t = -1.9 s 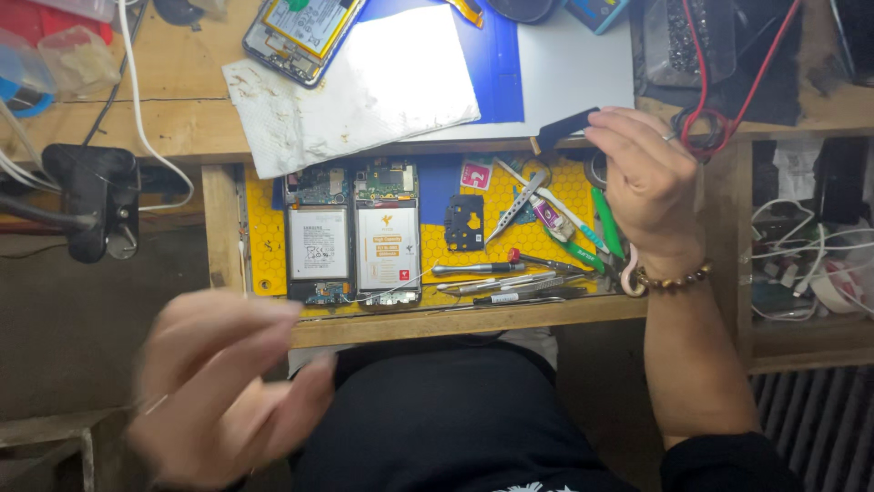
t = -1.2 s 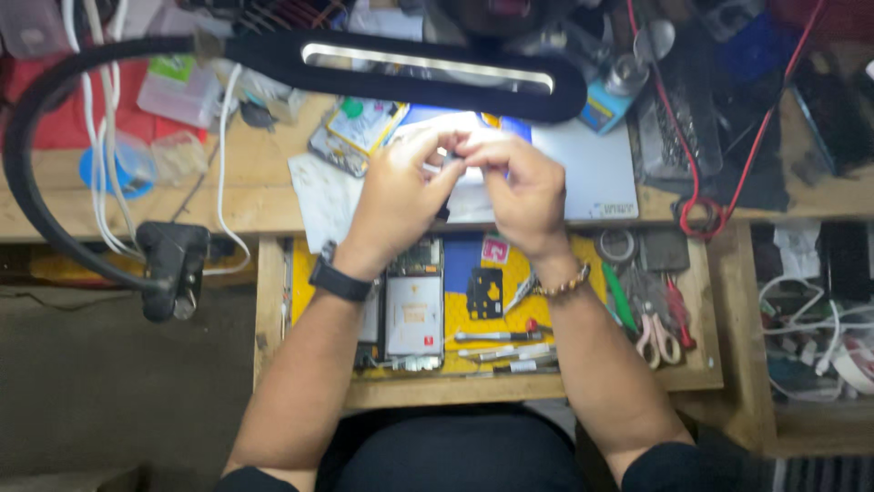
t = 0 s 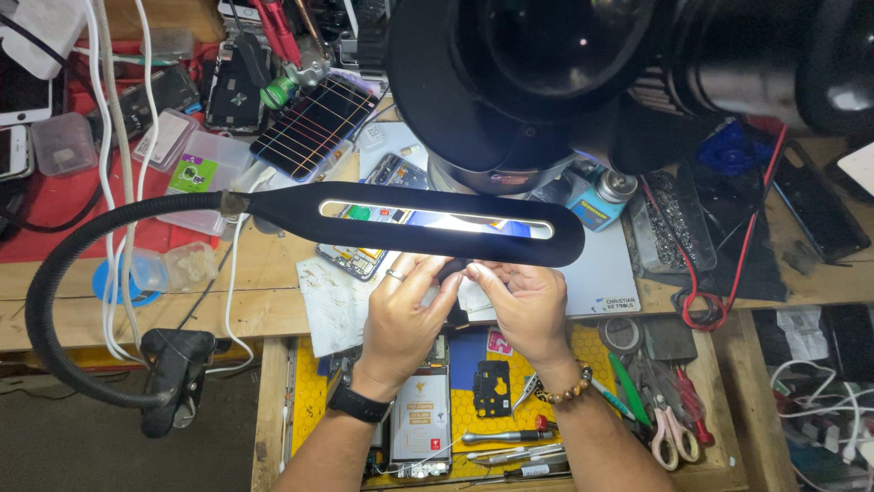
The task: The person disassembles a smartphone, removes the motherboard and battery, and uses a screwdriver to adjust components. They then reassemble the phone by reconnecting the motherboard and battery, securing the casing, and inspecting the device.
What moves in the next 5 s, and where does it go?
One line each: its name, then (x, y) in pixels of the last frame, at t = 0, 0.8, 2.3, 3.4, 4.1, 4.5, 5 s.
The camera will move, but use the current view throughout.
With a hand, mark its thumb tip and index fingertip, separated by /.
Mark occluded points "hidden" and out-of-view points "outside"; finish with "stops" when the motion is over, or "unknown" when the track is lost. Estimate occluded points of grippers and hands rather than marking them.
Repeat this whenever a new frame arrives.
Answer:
black flex ribbon cable: (456, 272) (461, 288) (464, 299) (464, 306) (463, 293) stops
left hand: (458, 279)/(450, 255) (460, 282)/(451, 261) (451, 279)/(446, 276) (451, 284)/(445, 282) stops

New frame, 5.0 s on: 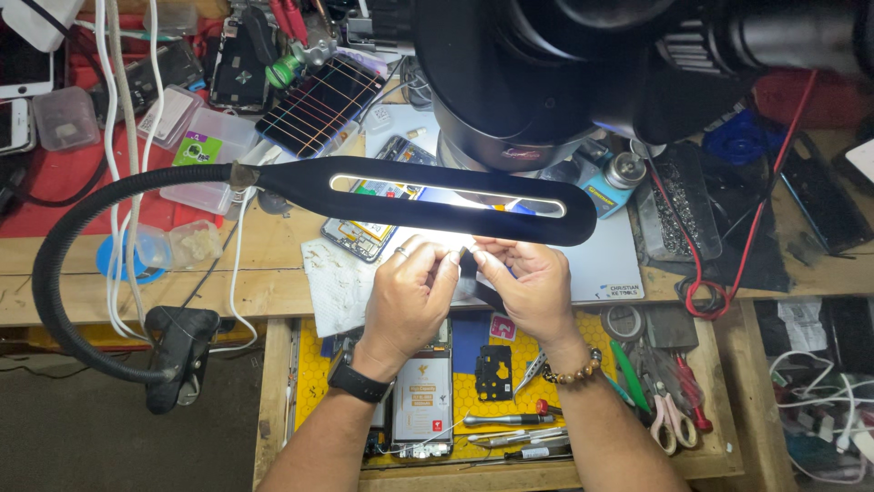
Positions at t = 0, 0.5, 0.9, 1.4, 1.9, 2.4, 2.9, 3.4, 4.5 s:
black flex ribbon cable: (470, 275) (462, 280) (463, 258) (463, 249) (464, 256) (461, 255) (482, 237) (463, 243) (447, 240)
left hand: (456, 258)/(454, 260) (453, 254)/(447, 261) (455, 253)/(453, 243) (452, 256)/(448, 237) (459, 262)/(458, 235) (455, 259)/(453, 234) (451, 260)/(454, 245) (445, 249)/(441, 223) (438, 245)/(410, 207)
right hand: (477, 257)/(476, 238) (473, 262)/(470, 238) (472, 261)/(472, 236) (484, 251)/(481, 237) (485, 248)/(479, 235) (478, 258)/(475, 239) (508, 239)/(502, 229) (497, 246)/(495, 229) (489, 254)/(484, 236)

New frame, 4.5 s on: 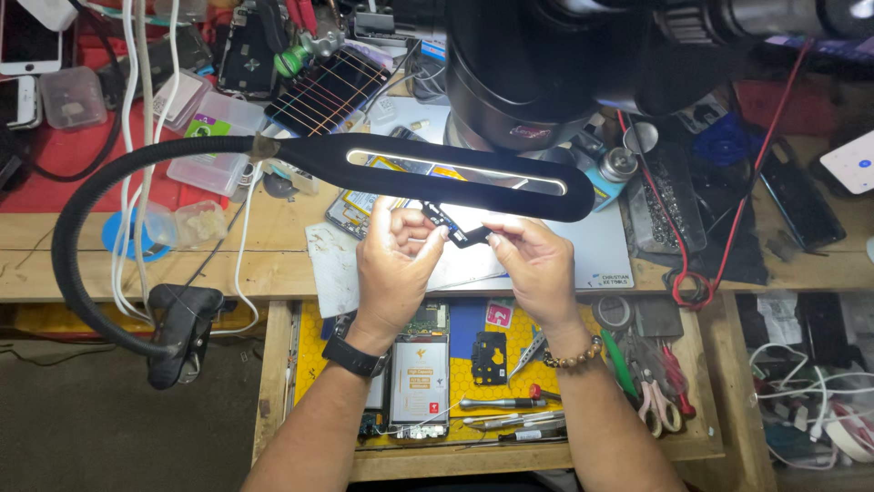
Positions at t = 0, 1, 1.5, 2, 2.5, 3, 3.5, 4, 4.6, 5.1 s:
left hand: (444, 231)/(417, 193) (442, 229)/(434, 203) (434, 224)/(440, 208) (419, 217)/(434, 208) (415, 217)/(436, 212) (412, 220)/(420, 196) (431, 226)/(425, 200) (428, 228)/(425, 201) (446, 234)/(443, 209) (451, 251)/(453, 225)
right hand: (492, 242)/(487, 225) (500, 235)/(507, 215) (503, 229)/(508, 211) (506, 228)/(509, 211) (506, 229)/(508, 210) (499, 234)/(506, 216) (486, 241)/(493, 220) (487, 241)/(493, 217) (490, 238)/(492, 215) (496, 234)/(496, 214)

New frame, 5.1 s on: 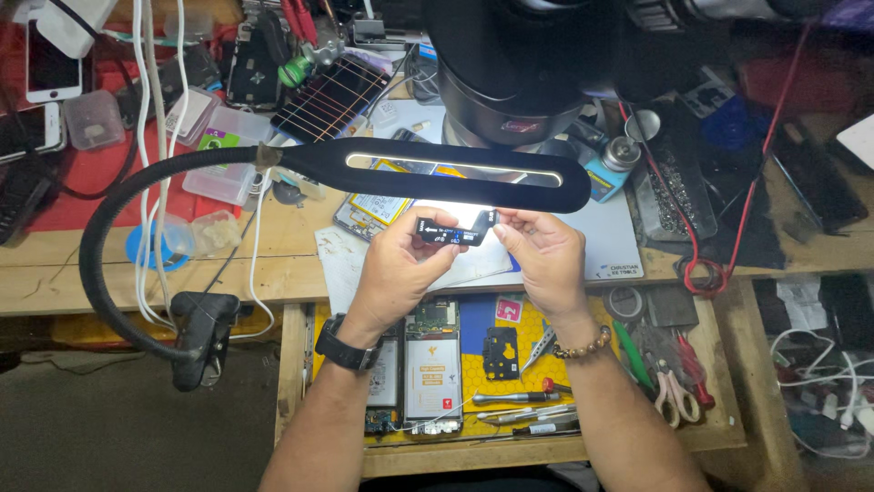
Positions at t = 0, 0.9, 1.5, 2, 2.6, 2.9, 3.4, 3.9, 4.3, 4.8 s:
black flex ribbon cable: (453, 234) (450, 237) (445, 215) (458, 241) (541, 257) (693, 303) outside hidden hidden hidden
perforated metal tweezers: (538, 348) (538, 348) (538, 348) (538, 348) (538, 348) (538, 348) (538, 348) (538, 348) (547, 349) (594, 331)
left hand: (455, 249)/(457, 223) (424, 250)/(429, 214) (401, 224)/(411, 218) (418, 234)/(429, 227) (444, 237)/(446, 233) (456, 246)/(461, 237) (397, 368)/(401, 352) (380, 413)/(377, 405) (391, 429)/(378, 437) (387, 432)/(375, 441)
right hand: (500, 231)/(500, 211) (496, 235)/(497, 217) (500, 235)/(493, 238) (480, 253)/(476, 234) (566, 282)/(565, 271) (661, 338)/(664, 322) outside outside (563, 375)/(554, 361) (603, 349)/(597, 333)

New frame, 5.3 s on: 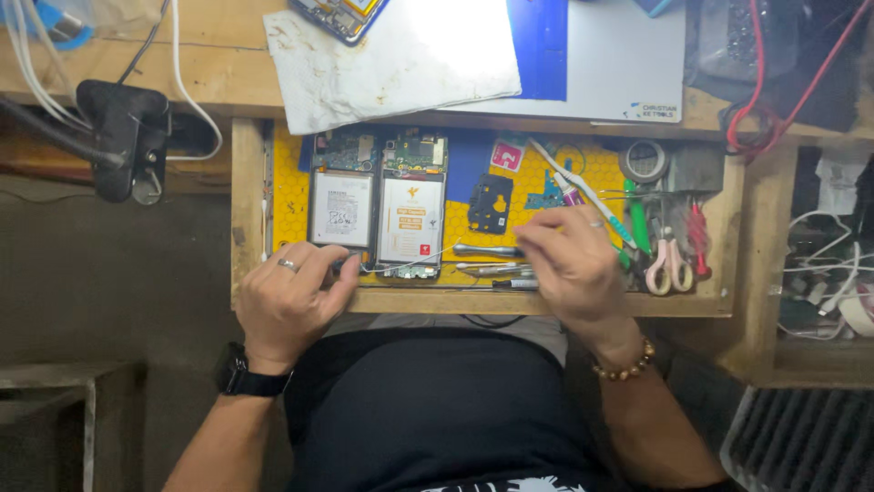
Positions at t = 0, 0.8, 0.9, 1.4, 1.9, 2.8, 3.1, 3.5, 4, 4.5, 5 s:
opened smartphone with orange-printed silver battery: (411, 206) (411, 206) (411, 206) (411, 206) (411, 206) (411, 206) (411, 206) (411, 206) (419, 198) (431, 215) (457, 231)
left hand: (353, 258)/(341, 258) (414, 280)/(415, 260) (419, 281)/(419, 258) (417, 274)/(416, 245) (385, 264)/(375, 251) (326, 257)/(330, 240) (341, 243)/(336, 226) (378, 258)/(377, 235) (382, 265)/(381, 246) (393, 289)/(382, 287) (399, 277)/(389, 269)
right hand: (524, 241)/(522, 228) (568, 255)/(571, 241) (565, 267)/(575, 245) (577, 261)/(581, 252) (545, 278)/(560, 274) (447, 237)/(451, 207) (450, 240)/(457, 209) (454, 236)/(447, 211) (442, 218)/(449, 194) (453, 222)/(453, 208) (485, 244)/(480, 223)

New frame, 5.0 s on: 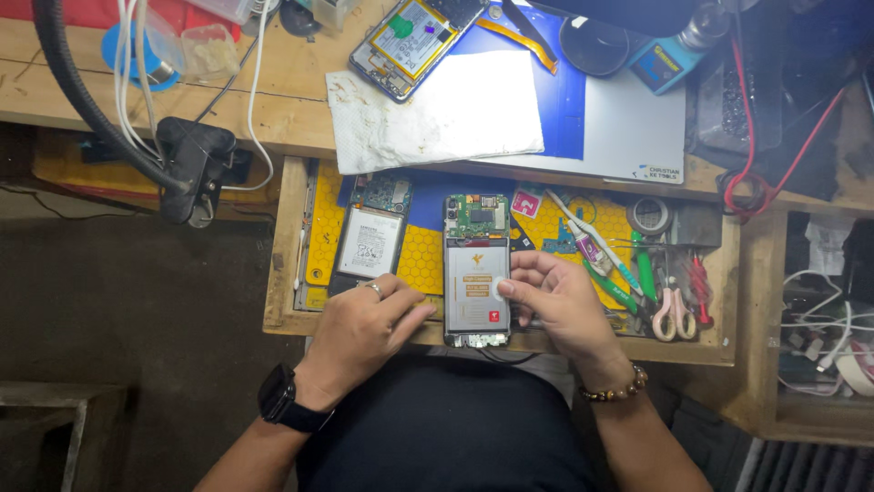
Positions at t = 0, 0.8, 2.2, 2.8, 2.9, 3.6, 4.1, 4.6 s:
opened smartphone with orange-printed silver battery: (477, 271) (448, 275) (446, 289) (451, 290) stops
left hand: (426, 310)/(416, 303) (440, 260)/(443, 233) (429, 252)/(437, 251) (432, 254)/(440, 250) (431, 253)/(442, 248) (435, 258)/(442, 249) stops
right hand: (504, 284)/(498, 264) (485, 257)/(492, 237) (450, 267)/(448, 252) (461, 263)/(464, 255) (491, 255)/(491, 241) (476, 264)/(483, 251) (497, 243)/(498, 224) (491, 247)/(493, 219)

